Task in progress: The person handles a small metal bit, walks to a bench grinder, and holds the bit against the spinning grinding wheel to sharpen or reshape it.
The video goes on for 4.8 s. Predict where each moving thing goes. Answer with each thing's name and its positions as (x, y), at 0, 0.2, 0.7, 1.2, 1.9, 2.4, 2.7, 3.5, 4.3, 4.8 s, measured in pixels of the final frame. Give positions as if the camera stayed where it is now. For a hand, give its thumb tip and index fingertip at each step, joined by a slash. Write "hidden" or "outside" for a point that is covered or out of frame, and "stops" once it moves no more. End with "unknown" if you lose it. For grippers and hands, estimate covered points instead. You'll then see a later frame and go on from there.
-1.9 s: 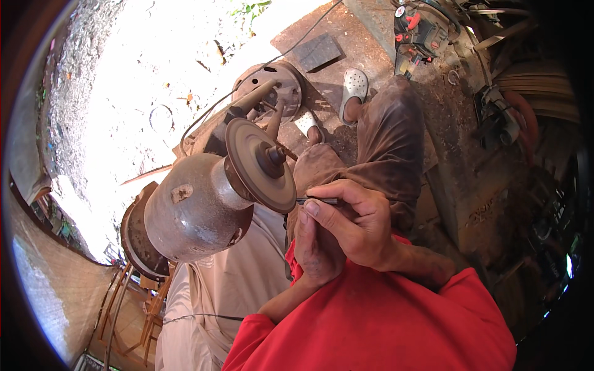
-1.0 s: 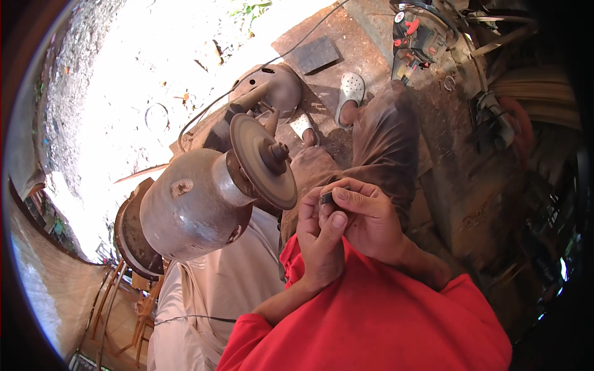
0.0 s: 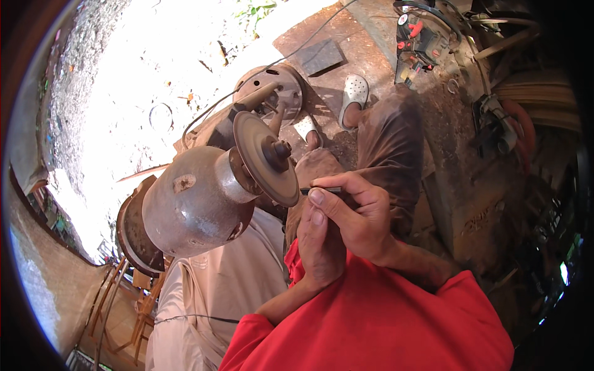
small dark metal bit: (320, 190) (319, 190) (319, 194) (320, 198) (325, 193) (324, 189) (322, 192) (319, 199) (327, 204) (345, 204)
left hand: (313, 212)/(328, 184) (312, 214)/(327, 184) (310, 216)/(330, 190) (311, 222)/(332, 196) (346, 217)/(324, 195) (334, 219)/(329, 189) (328, 223)/(331, 189) (324, 232)/(331, 201) (337, 236)/(335, 210) (352, 228)/(346, 193)
right hand: (318, 196)/(315, 184) (317, 197)/(313, 185) (317, 202)/(315, 187) (318, 205)/(317, 191) (339, 182)/(316, 190) (323, 195)/(317, 185) (320, 199)/(316, 187) (320, 207)/(316, 194) (327, 210)/(325, 198) (357, 207)/(342, 197)

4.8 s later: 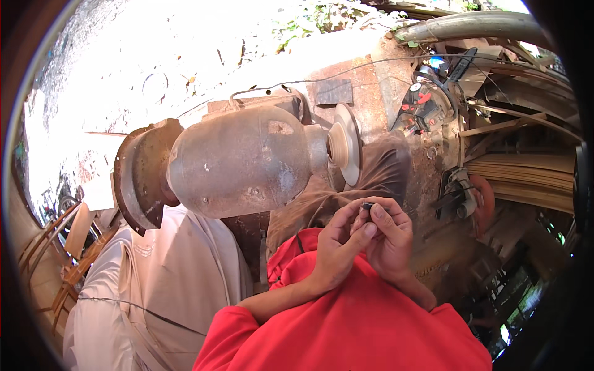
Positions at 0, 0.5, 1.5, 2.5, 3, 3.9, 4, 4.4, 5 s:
small dark metal bit: (368, 207) (367, 208) (349, 193) (342, 196) (344, 195) (353, 201) (360, 200) (356, 197) (350, 194)
left hand: (370, 227)/(365, 200) (366, 222)/(351, 205) (345, 201)/(349, 194) (324, 201)/(339, 196) (325, 199)/(340, 195) (336, 207)/(348, 198) (346, 208)/(354, 193) (358, 214)/(348, 190) (342, 204)/(353, 201)
right hand: (378, 210)/(369, 199) (377, 206)/(364, 202) (362, 198)/(355, 192) (348, 200)/(347, 191) (349, 200)/(346, 192) (356, 206)/(354, 197) (365, 203)/(361, 193) (369, 195)/(359, 193) (352, 199)/(352, 188)

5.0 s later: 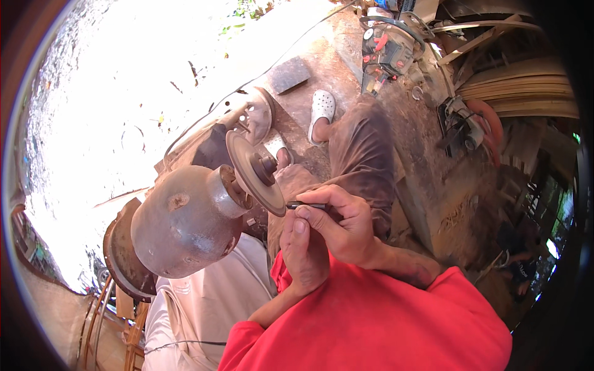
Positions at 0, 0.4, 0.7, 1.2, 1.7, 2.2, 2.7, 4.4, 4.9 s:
small dark metal bit: (304, 205) (304, 206) (305, 208) (318, 214) (316, 212) (310, 207) (298, 207) (293, 211) (309, 207)
left hand: (299, 218)/(313, 209) (296, 219)/(311, 205) (298, 224)/(313, 204) (304, 228)/(312, 197) (319, 223)/(313, 203) (303, 215)/(305, 202) (291, 216)/(304, 208) (291, 219)/(303, 205) (303, 216)/(312, 205)
right hand: (306, 211)/(302, 199) (306, 211)/(302, 199) (309, 212)/(304, 202) (318, 219)/(314, 209) (330, 210)/(320, 209) (323, 213)/(317, 200) (314, 212)/(310, 199) unknown

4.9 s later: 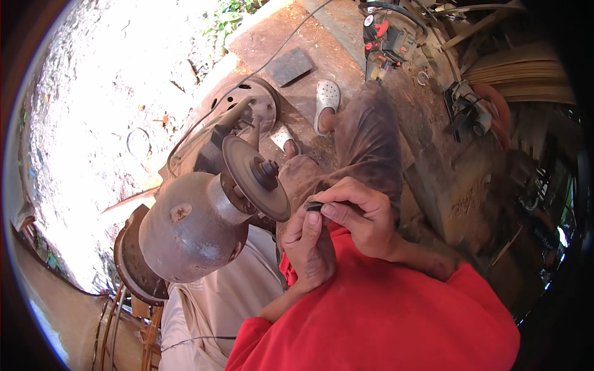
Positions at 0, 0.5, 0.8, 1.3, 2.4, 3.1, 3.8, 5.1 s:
small dark metal bit: (315, 206) (316, 200) (306, 203) (301, 209) (300, 210) (300, 213) (301, 213) (306, 206)
left hand: (309, 215)/(317, 203) (316, 216)/(311, 204) (306, 212)/(307, 205) (301, 216)/(305, 202) (301, 217)/(307, 203) (300, 220)/(306, 208) (301, 220)/(307, 207) (305, 215)/(313, 204)

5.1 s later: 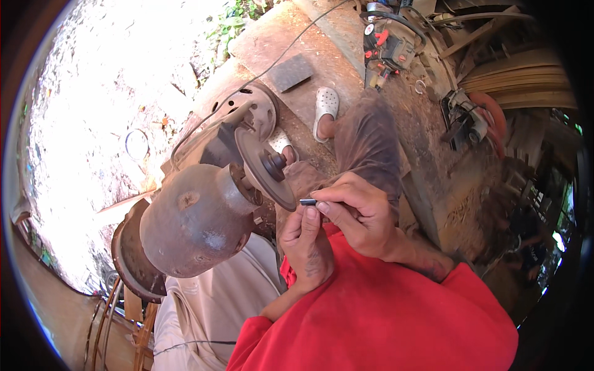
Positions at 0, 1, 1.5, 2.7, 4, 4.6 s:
small dark metal bit: (310, 202) (304, 205) (303, 206) (330, 213) (314, 214) (293, 210)
left hand: (308, 212)/(316, 201) (304, 214)/(312, 201) (304, 215)/(313, 202) (333, 225)/(324, 215) (316, 223)/(305, 214) (292, 221)/(287, 214)
right hand: (326, 205)/(320, 196) (322, 204)/(314, 195) (322, 206)/(314, 197) (346, 207)/(331, 204) (323, 213)/(315, 206) (304, 202)/(303, 196)

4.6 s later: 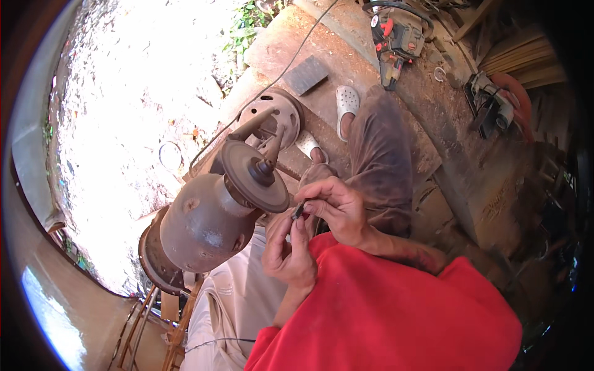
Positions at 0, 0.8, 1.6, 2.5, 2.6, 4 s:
small dark metal bit: (298, 211) (296, 216) (312, 215) (320, 215) (320, 215) (301, 201)
left hand: (299, 222)/(293, 216) (289, 226)/(287, 225) (302, 221)/(305, 211) (310, 220)/(321, 213) (309, 220)/(321, 213) (302, 229)/(311, 212)
right hand: (308, 203)/(306, 198) (313, 209)/(314, 198) (325, 217)/(316, 220) (334, 221)/(332, 219) (334, 222)/(332, 219) (313, 215)/(309, 209)

